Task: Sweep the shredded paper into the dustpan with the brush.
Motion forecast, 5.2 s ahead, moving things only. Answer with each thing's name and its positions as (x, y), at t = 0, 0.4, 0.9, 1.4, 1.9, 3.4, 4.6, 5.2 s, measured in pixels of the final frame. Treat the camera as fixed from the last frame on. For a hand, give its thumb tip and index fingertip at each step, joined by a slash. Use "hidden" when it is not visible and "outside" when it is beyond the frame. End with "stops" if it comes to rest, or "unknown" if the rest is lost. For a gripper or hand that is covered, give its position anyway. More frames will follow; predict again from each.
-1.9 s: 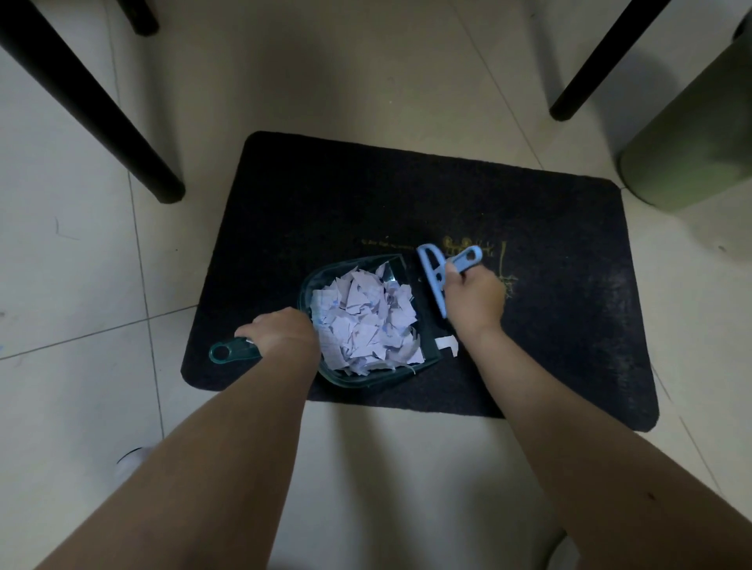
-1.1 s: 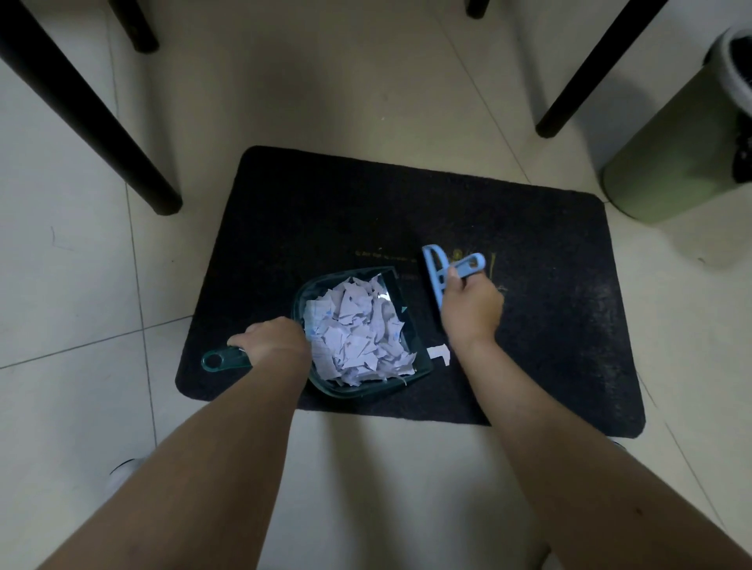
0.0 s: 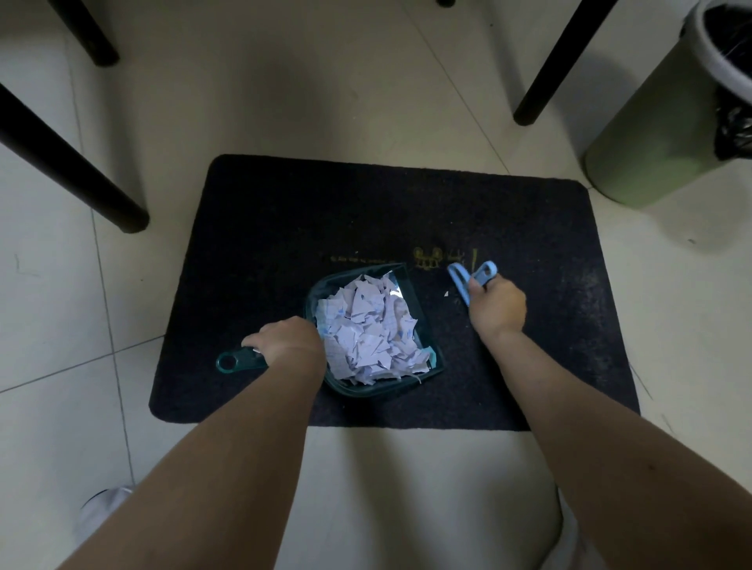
translucent green dustpan: (367, 331) (367, 332) (367, 332) (369, 332) (369, 332) (301, 345) (303, 374) (308, 369)
small blue hand brush: (468, 284) (474, 279) (467, 302) (476, 309) (479, 303) (440, 332) (427, 338) (388, 318)
pile of shredded white paper: (369, 330) (368, 331) (368, 331) (370, 331) (370, 331) (307, 344) (306, 371) (307, 368)
left hand: (294, 350)/(290, 343) (293, 352)/(289, 345) (296, 353)/(289, 341) (296, 352)/(289, 341) (295, 352)/(290, 345) (222, 394)/(226, 393) (224, 414)/(219, 396) (230, 406)/(225, 389)
right hand: (474, 275)/(476, 290) (483, 270)/(484, 285) (475, 282)/(479, 297) (492, 294)/(490, 303) (500, 298)/(504, 298) (459, 302)/(453, 312) (436, 334)/(432, 351) (395, 314)/(397, 328)

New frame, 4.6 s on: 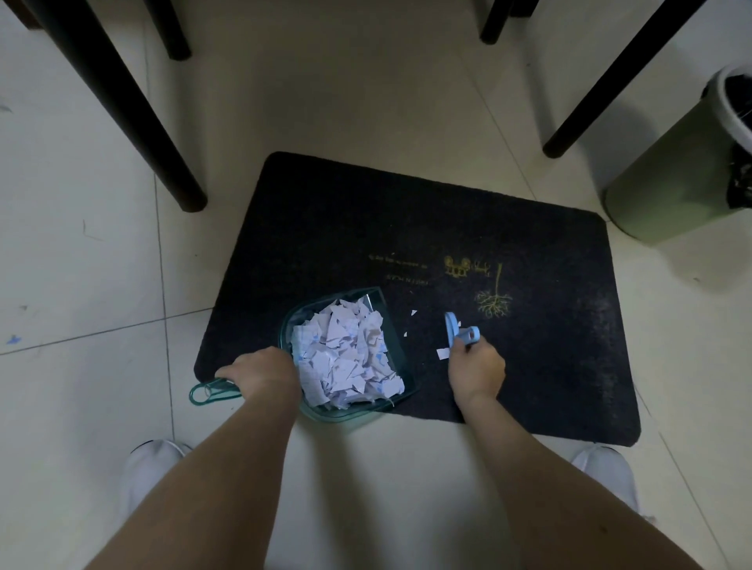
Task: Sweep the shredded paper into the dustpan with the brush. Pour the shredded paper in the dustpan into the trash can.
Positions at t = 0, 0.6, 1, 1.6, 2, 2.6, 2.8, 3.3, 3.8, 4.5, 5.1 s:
translucent green dustpan: (341, 356) (346, 352) (345, 352) (368, 346) (392, 343) (393, 344) (393, 344) (393, 344) (395, 343) (415, 302) (519, 221)
small blue hand brush: (458, 335) (424, 314) (438, 313) (490, 308) (462, 323) (468, 318) (509, 311) (490, 312) (469, 314) (557, 246) (675, 106)
pile of shredded white paper: (344, 354) (347, 351) (348, 351) (369, 345) (392, 342) (394, 341) (394, 342) (395, 341) (395, 341) (416, 300) (519, 221)
left hand: (269, 382)/(263, 367) (276, 376)/(269, 361) (274, 374)/(271, 364) (299, 363)/(295, 355) (324, 357)/(318, 349) (325, 359)/(319, 350) (326, 359)/(320, 349) (326, 360)/(317, 349) (325, 360)/(320, 352) (330, 338)/(329, 325) (432, 271)/(416, 256)
right hand: (468, 332)/(461, 348) (433, 310)/(431, 323) (447, 310)/(448, 324) (500, 301)/(497, 318) (472, 314)/(472, 334) (479, 309)/(473, 321) (521, 303)/(517, 321) (498, 304)/(500, 327) (478, 305)/(475, 324) (588, 217)/(570, 249) (732, 47)/(698, 96)

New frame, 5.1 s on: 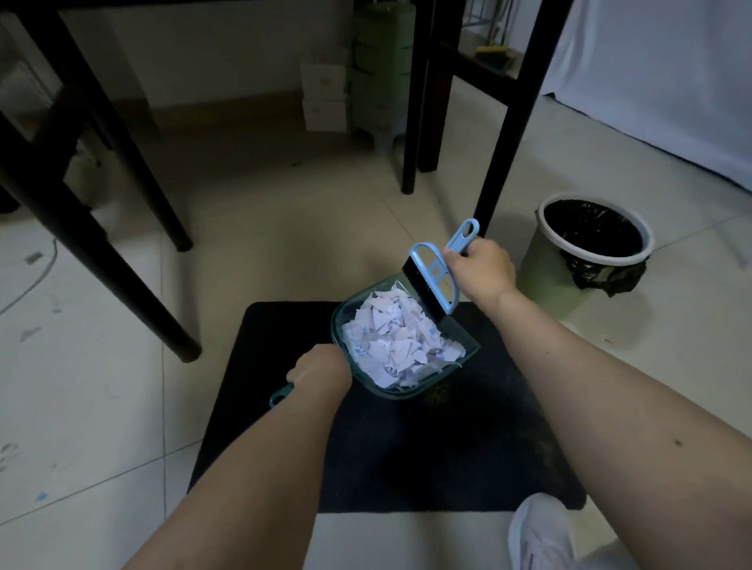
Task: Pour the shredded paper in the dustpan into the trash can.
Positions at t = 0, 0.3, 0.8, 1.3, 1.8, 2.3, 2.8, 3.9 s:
translucent green dustpan: (397, 337) (436, 318) (526, 264) (597, 184) (573, 186) (572, 187) (569, 183) (568, 182)
small blue hand brush: (438, 270) (484, 249) (608, 192) (691, 156) (630, 175) (635, 194) (609, 200) (621, 188)
pile of shredded white paper: (397, 337) (434, 318) (523, 263) (597, 185) (572, 187) (575, 190) (570, 186) (569, 185)
left hand: (341, 383)/(334, 373) (375, 365)/(355, 343) (464, 296)/(441, 281) (548, 211)/(534, 205) (530, 206)/(524, 202) (530, 202)/(523, 201) (529, 198)/(526, 198) (528, 194)/(523, 193)
right hand: (446, 244)/(451, 262) (501, 214)/(500, 235) (642, 154)/(626, 189) (718, 145)/(708, 156) (655, 170)/(644, 173) (650, 193)/(644, 192) (621, 198)/(613, 202) (637, 187)/(625, 188)

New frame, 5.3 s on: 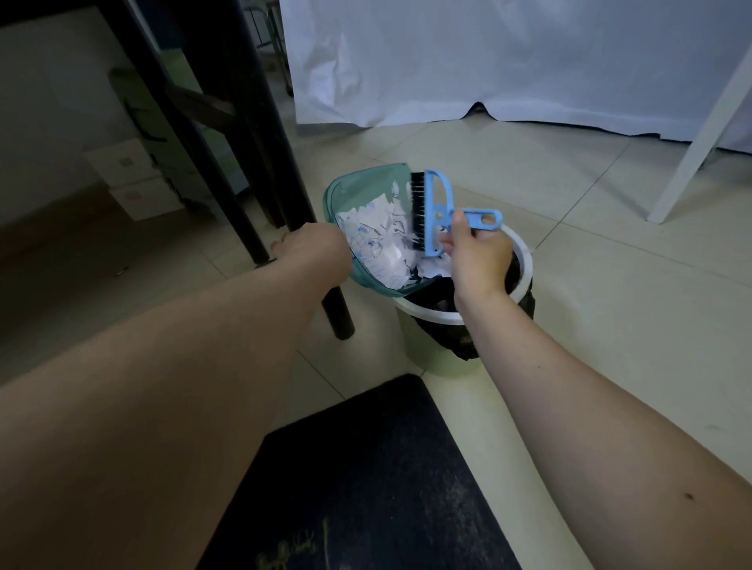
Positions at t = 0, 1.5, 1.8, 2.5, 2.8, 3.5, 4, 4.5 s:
translucent green dustpan: (374, 229) (377, 229) (376, 227) (379, 225) (381, 223) (382, 222) (385, 222) (390, 221)
small blue hand brush: (441, 216) (422, 237) (464, 233) (470, 234) (436, 229) (429, 235) (448, 226) (455, 237)
pile of shredded white paper: (380, 242) (379, 248) (393, 249) (404, 258) (402, 259) (398, 269) (412, 271) (450, 308)
left hand: (329, 262)/(321, 257) (324, 257)/(323, 253) (326, 255)/(323, 253) (320, 250)/(322, 243) (326, 246)/(327, 243) (321, 245)/(326, 239) (320, 244)/(323, 233) (320, 238)/(326, 227)
right hand: (459, 212)/(446, 224) (436, 228)/(425, 244) (476, 226)/(463, 243) (482, 225)/(469, 247) (451, 218)/(437, 239) (446, 223)/(434, 242) (466, 220)/(453, 233) (472, 232)/(457, 241)

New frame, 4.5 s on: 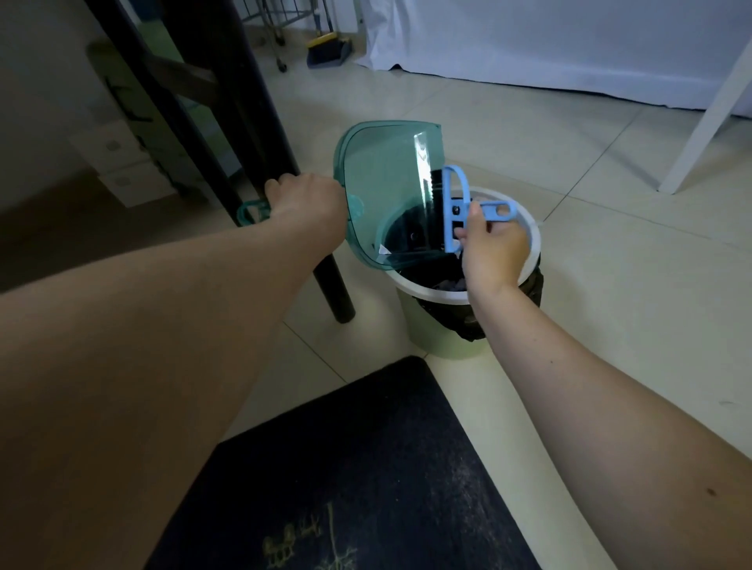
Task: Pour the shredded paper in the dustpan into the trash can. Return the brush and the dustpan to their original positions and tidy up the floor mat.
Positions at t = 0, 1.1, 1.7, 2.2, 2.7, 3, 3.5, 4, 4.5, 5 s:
translucent green dustpan: (388, 194) (400, 180) (400, 187) (376, 191) (366, 202) (369, 220) (323, 273) (99, 397) outside outside
small blue hand brush: (458, 210) (477, 225) (494, 226) (476, 217) (497, 224) (491, 225) (357, 181) outside outside outside
left hand: (313, 215)/(320, 203) (311, 195)/(317, 177) (307, 197)/(317, 180) (305, 228)/(301, 225) (320, 242)/(307, 254) (317, 261)/(306, 259) (264, 335)/(265, 339) outside outside outside
right hand: (477, 204)/(461, 214) (488, 215)/(472, 235) (503, 219)/(486, 231) (498, 207)/(480, 217) (544, 216)/(518, 231) (528, 211)/(507, 220) (355, 165)/(367, 181) outside unknown

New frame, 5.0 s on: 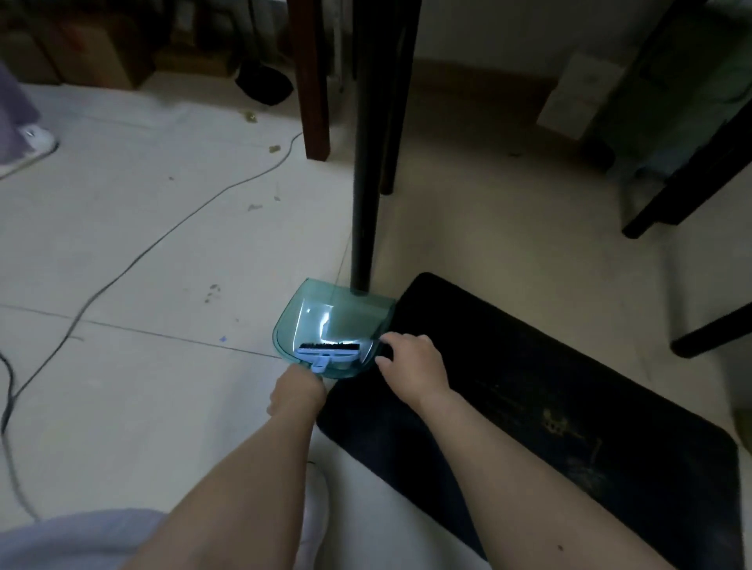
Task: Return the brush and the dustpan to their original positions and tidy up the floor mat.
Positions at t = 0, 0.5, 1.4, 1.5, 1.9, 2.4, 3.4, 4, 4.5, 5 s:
translucent green dustpan: (331, 327) (302, 345) stops
small blue hand brush: (325, 355) (299, 366) stops
black floor mat: (529, 429) (529, 429) (529, 429) (529, 429) (529, 429) (508, 440) (497, 418) stops
left hand: (310, 382)/(305, 383) (289, 392)/(289, 395) (317, 403)/(284, 394) (352, 390)/(322, 376) (475, 406)/(453, 387) (473, 475)/(448, 430) (496, 486)/(457, 445) (493, 473)/(459, 435) (487, 474)/(456, 435) (490, 470)/(451, 432)
right hand: (379, 353)/(382, 339) (373, 378)/(374, 368) (406, 392)/(408, 382) (423, 395)/(425, 387) (504, 422)/(505, 416) (577, 540)/(611, 551) (594, 482)/(620, 472) (593, 487)/(621, 474) (590, 489)/(620, 476) (588, 479)/(621, 475)

